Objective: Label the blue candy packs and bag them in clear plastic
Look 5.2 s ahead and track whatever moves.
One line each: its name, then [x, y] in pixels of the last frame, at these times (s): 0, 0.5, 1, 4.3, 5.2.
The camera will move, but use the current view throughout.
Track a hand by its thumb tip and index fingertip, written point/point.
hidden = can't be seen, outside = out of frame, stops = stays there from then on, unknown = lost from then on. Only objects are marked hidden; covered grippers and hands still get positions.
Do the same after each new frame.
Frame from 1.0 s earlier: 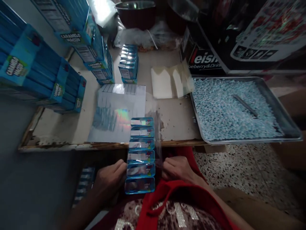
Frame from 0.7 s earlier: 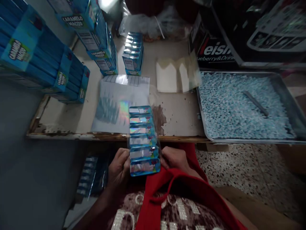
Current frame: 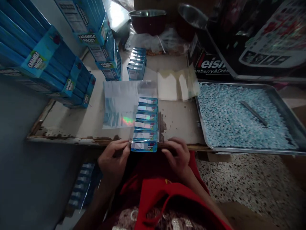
row of blue candy packs in clear plastic bag: [145, 125] [144, 124] [146, 123] [78, 118] [78, 118]
row of blue candy packs: [137, 63] [137, 63] [137, 63] [141, 142] [151, 149]
left hand: [128, 146]/[127, 145] [142, 147]/[141, 141] [143, 151]/[141, 143] [143, 151]/[120, 133] unknown
right hand: [163, 151]/[167, 142] [154, 148]/[151, 142] [157, 149]/[157, 148] [178, 79]/[177, 80] [159, 105]/[157, 110]

